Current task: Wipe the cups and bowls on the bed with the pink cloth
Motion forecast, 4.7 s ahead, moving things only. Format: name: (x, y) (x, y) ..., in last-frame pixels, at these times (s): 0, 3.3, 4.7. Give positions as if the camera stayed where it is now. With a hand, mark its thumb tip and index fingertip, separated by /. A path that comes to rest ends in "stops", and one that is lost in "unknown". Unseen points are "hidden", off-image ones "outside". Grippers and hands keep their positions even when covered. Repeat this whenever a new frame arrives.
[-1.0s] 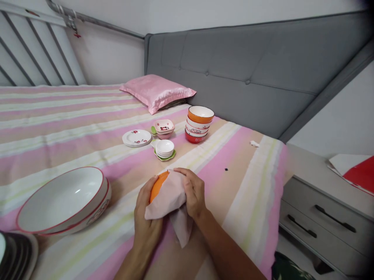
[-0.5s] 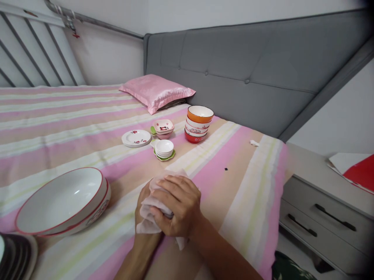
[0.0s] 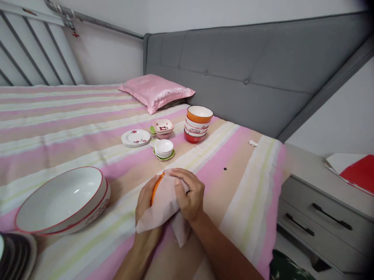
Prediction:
pale pink cloth: (166, 205) (163, 217) (171, 210)
left hand: (160, 194)/(158, 180) (160, 193)/(158, 177) (161, 203)/(153, 192)
right hand: (178, 181)/(169, 174) (162, 195)/(157, 183) (172, 199)/(166, 180)

